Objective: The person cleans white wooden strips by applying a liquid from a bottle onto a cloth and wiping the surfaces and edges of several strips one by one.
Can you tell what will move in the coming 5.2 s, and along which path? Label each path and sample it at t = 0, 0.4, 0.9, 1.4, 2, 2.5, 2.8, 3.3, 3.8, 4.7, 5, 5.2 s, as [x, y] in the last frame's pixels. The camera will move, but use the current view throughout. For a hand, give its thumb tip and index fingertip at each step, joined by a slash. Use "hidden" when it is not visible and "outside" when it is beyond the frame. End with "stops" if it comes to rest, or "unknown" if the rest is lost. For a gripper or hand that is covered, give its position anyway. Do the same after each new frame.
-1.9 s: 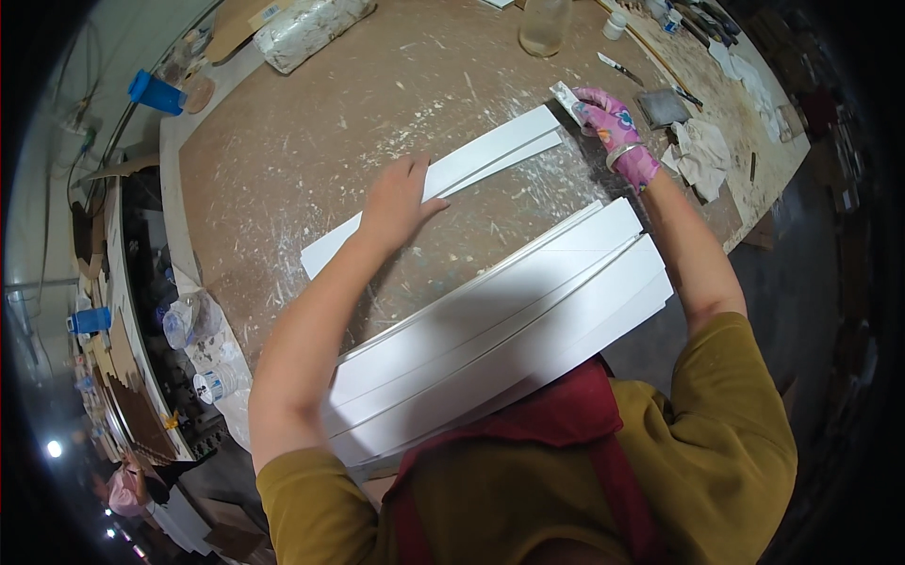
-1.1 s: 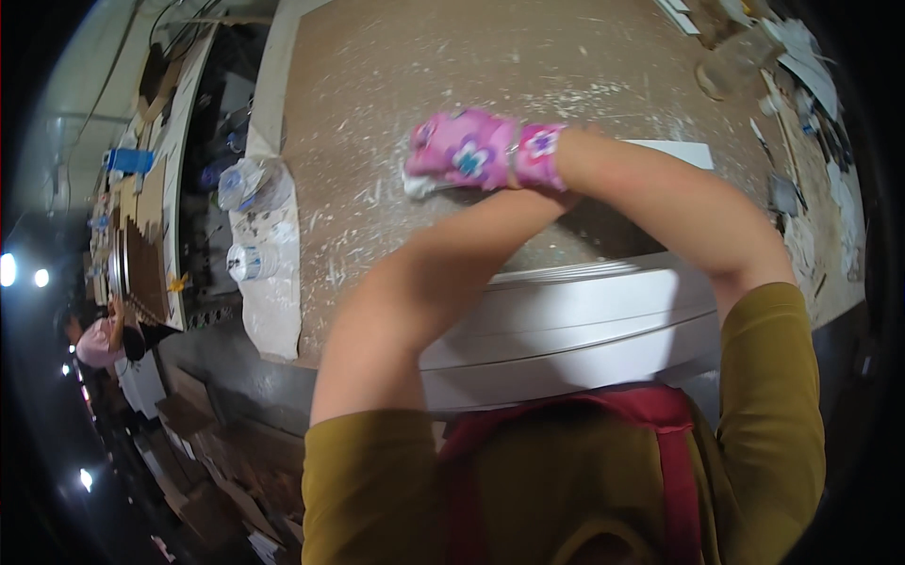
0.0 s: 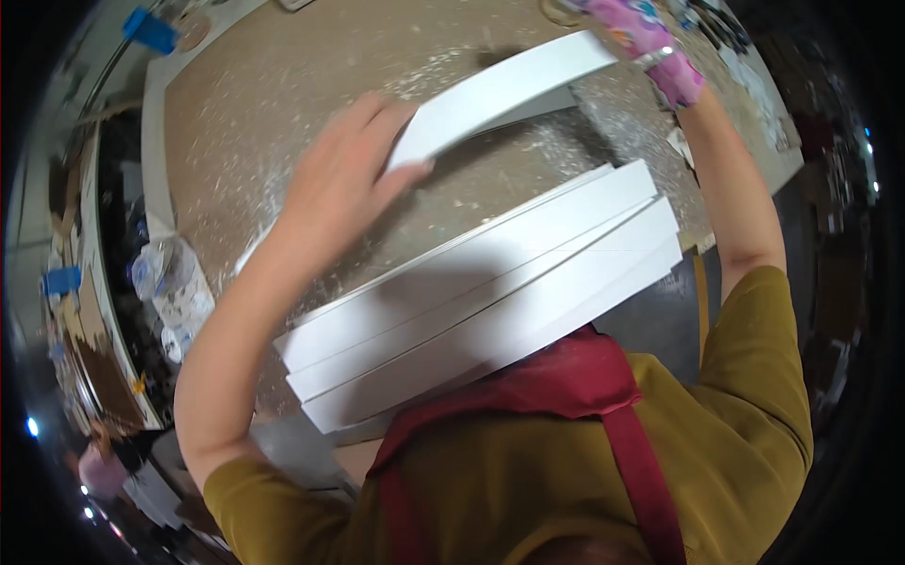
small white sanding block: [472, 110] [618, 62] [603, 68] [570, 86] [296, 175] [333, 65] [572, 36] [506, 53] [280, 133] [569, 50] [580, 102] [559, 63]
white wooden strip: [431, 127] [502, 244] [530, 234] hidden hidden hidden hidden hidden hidden hidden hidden hidden
white wooden strip: [523, 110] [523, 110] [523, 110] [450, 127] [357, 173] [418, 113] [418, 99] [406, 109] [353, 137] [415, 104] [421, 104] [395, 104]
left hand: [422, 169]/[413, 114] [471, 265]/[502, 214] [501, 277]/[511, 222] [427, 151]/[415, 129] [443, 137]/[449, 109] [398, 119]/[398, 113] [401, 129]/[396, 101] [398, 133]/[394, 109] [410, 106]/[413, 85] [402, 132]/[400, 104] [399, 132]/[397, 106] [387, 128]/[380, 105]
right hand: outside [633, 75]/[627, 55] [620, 85]/[610, 63] [577, 100]/[575, 85] [324, 166]/[303, 163] [368, 63]/[347, 50] [582, 41]/[574, 31] [530, 59]/[515, 51] [291, 135]/[292, 120] [576, 53]/[567, 47] [599, 100]/[585, 85] [587, 73]/[570, 62]

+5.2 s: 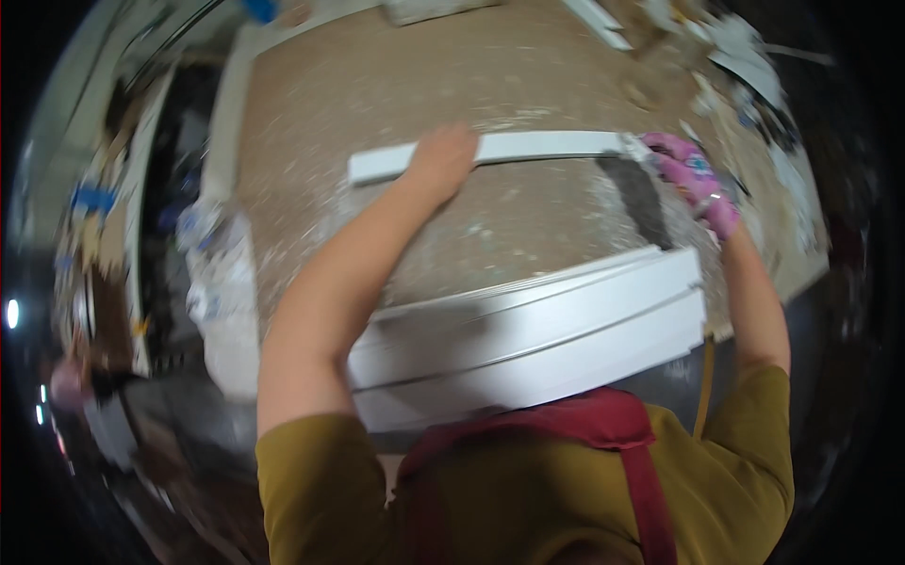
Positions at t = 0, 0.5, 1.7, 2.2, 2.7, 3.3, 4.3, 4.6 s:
small white sanding block: [636, 148] [304, 255] [262, 274] [262, 274] [262, 274] [262, 274] [262, 274] hidden
white wooden strip: [488, 147] [209, 241] [532, 384] [521, 406] hidden hidden hidden hidden
stack of white wooden strips: [530, 336] [530, 336] [530, 336] [530, 336] [530, 336] [517, 320] [523, 167] [495, 163]
left hand: [470, 165]/[470, 142] [177, 214]/[205, 198] [483, 401]/[456, 372] [476, 416]/[483, 385] [253, 306]/[267, 276] [327, 345]/[353, 333] [356, 195]/[376, 188] [307, 213]/[318, 205]
right hand: [656, 162]/[644, 147] [319, 244]/[315, 241] [672, 362]/[662, 316] [617, 408]/[617, 344] [649, 326]/[660, 247] [709, 341]/[671, 289] [683, 152]/[657, 149] [697, 172]/[705, 154]

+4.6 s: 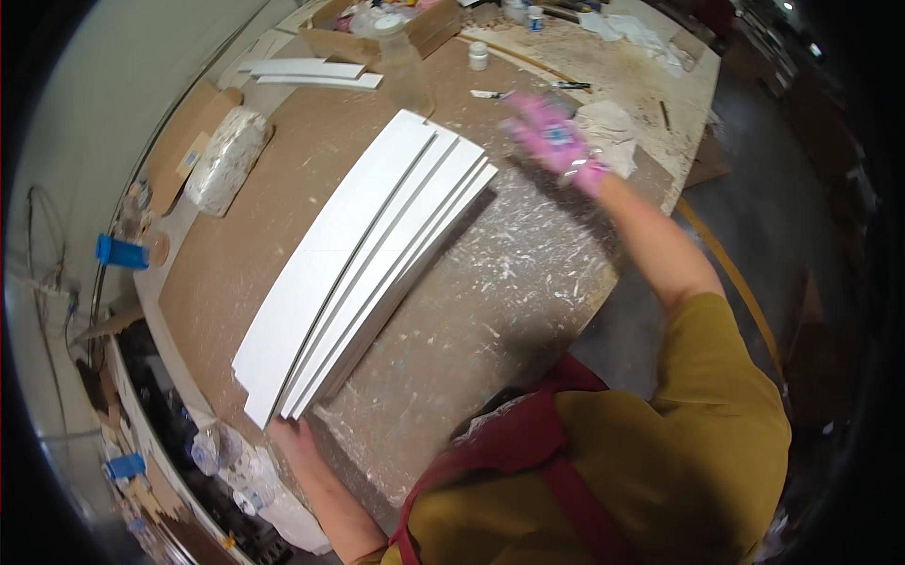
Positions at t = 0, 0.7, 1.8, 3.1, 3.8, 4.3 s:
dirty beige rag: [608, 134] [690, 150] hidden hidden hidden hidden
large white cloth: hidden hidden [526, 310] [542, 342] [552, 401] [558, 398]
left hand: [263, 400]/[267, 388] [544, 332]/[553, 332] [524, 351]/[514, 344] [511, 328]/[500, 320] [525, 307]/[518, 292] [512, 328]/[506, 327]
right hand: [505, 128]/[504, 102] [708, 147]/[697, 131] [612, 218]/[607, 213] [569, 380]/[561, 376] [563, 411]/[551, 407] [567, 405]/[557, 403]

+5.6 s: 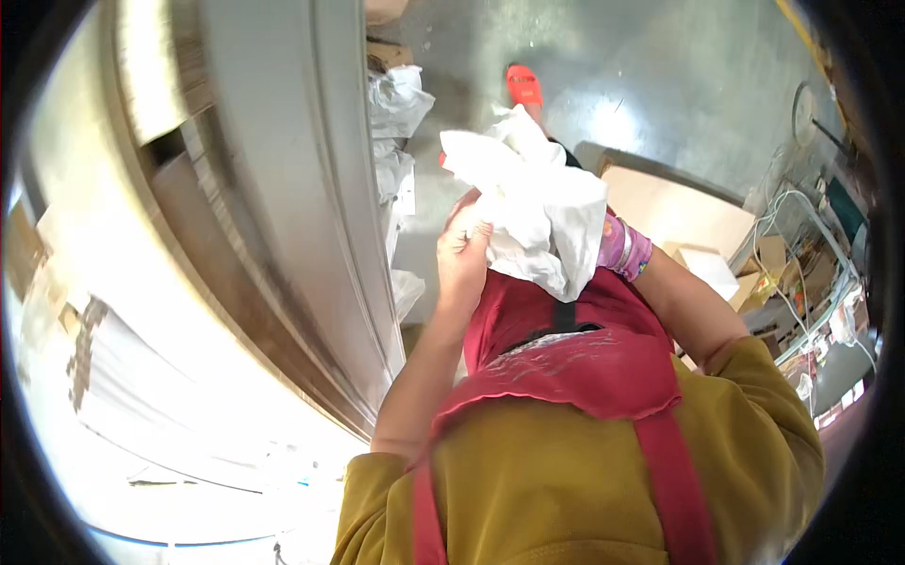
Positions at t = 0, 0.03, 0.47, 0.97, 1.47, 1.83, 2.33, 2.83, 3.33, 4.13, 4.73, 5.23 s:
large white cloth: [530, 205] [536, 207] [566, 183] [296, 437] [340, 536] [183, 530] hidden [132, 480] [130, 472] [200, 276] [179, 291] [182, 321]
left hand: [472, 226]/[472, 206] [480, 227]/[479, 205] [464, 402]/[444, 368] [259, 509]/[232, 489] outside/[159, 539] outside [572, 551]/outside unknown
right hand: [543, 233]/[526, 209] [548, 230]/[532, 204] [654, 249]/[607, 217] [509, 541]/[393, 485] outside unknown

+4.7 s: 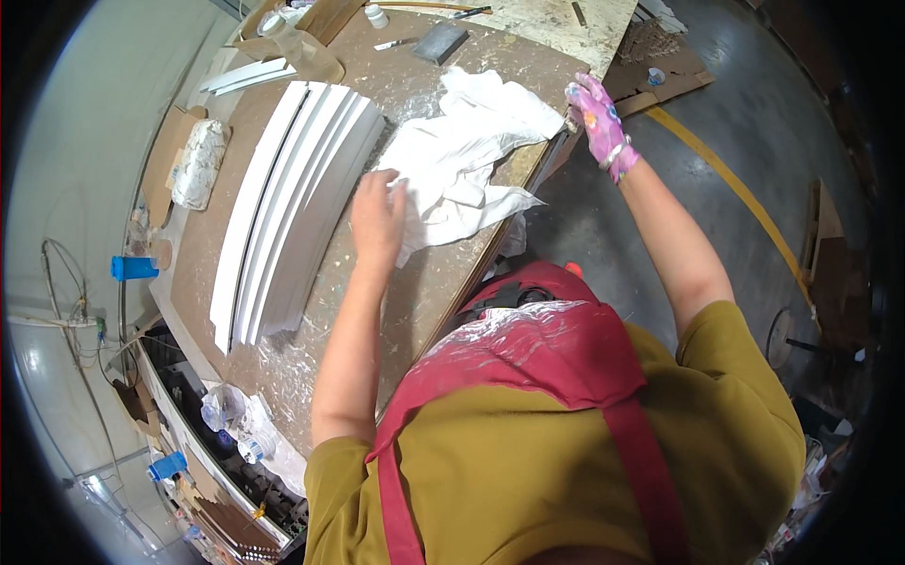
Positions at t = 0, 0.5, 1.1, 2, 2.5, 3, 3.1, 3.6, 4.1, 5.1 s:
large white cloth: [460, 158] [453, 163] [384, 250] [407, 263] [404, 263] [406, 256] [397, 248] [341, 128] [416, 102] [451, 134]
left hand: [405, 187]/[395, 178] [375, 171]/[385, 170] [99, 443]/[100, 411] [232, 484]/[235, 479] [277, 396]/[264, 387] [402, 239]/[392, 233] [348, 217]/[346, 213] outside [318, 161]/[310, 136] [382, 136]/[394, 136]
right hand: [579, 86]/[574, 77] [499, 185]/[501, 183] [595, 9]/[590, 6] [586, 5]/[585, 10] [478, 154]/[453, 148] [422, 230]/[379, 196] [403, 205]/[389, 201] unknown

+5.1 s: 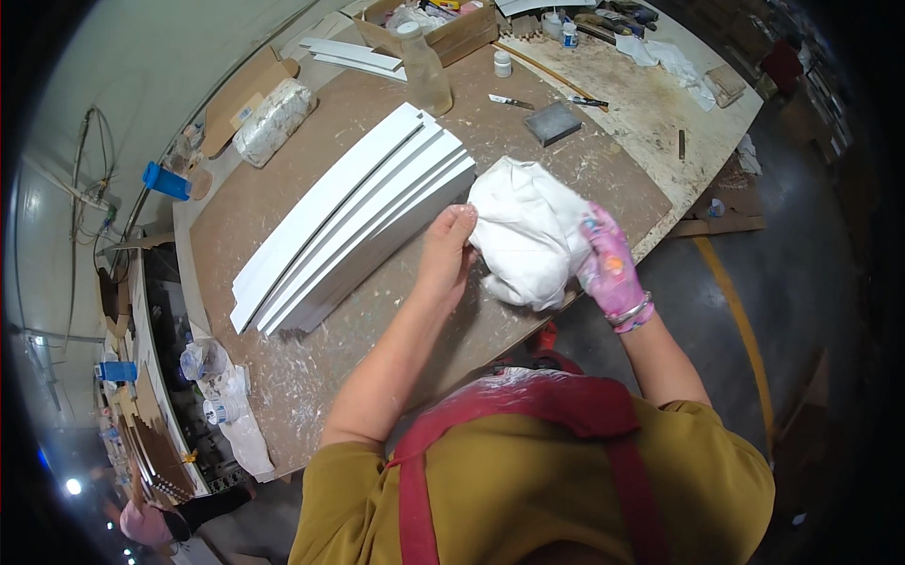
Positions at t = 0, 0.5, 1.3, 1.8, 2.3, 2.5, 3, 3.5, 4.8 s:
large white cloth: [527, 230] [532, 177] [560, 159] [586, 164] [516, 59] [490, 62] [556, 154] [563, 190] [524, 136]
clear plastic bottle with white cap: [426, 71] [426, 71] [426, 71] [426, 71] [452, 65] [465, 67] [511, 96] [518, 114] [452, 53]
left hand: [470, 213]/[479, 214] [491, 151]/[498, 148] [521, 123]/[523, 124] [411, 73]/[363, 65] [453, 94]/[437, 63] [467, 95]/[458, 60] [503, 117]/[527, 97] [511, 132]/[543, 119] [455, 80]/[444, 50]
right hand: [587, 224]/[581, 204] [579, 184]/[572, 160] [599, 148]/[585, 137] [620, 146]/[603, 138] [522, 51]/[524, 28] [491, 65]/[496, 34] [593, 133]/[585, 117] [603, 161]/[580, 149] [571, 105]/[540, 104]

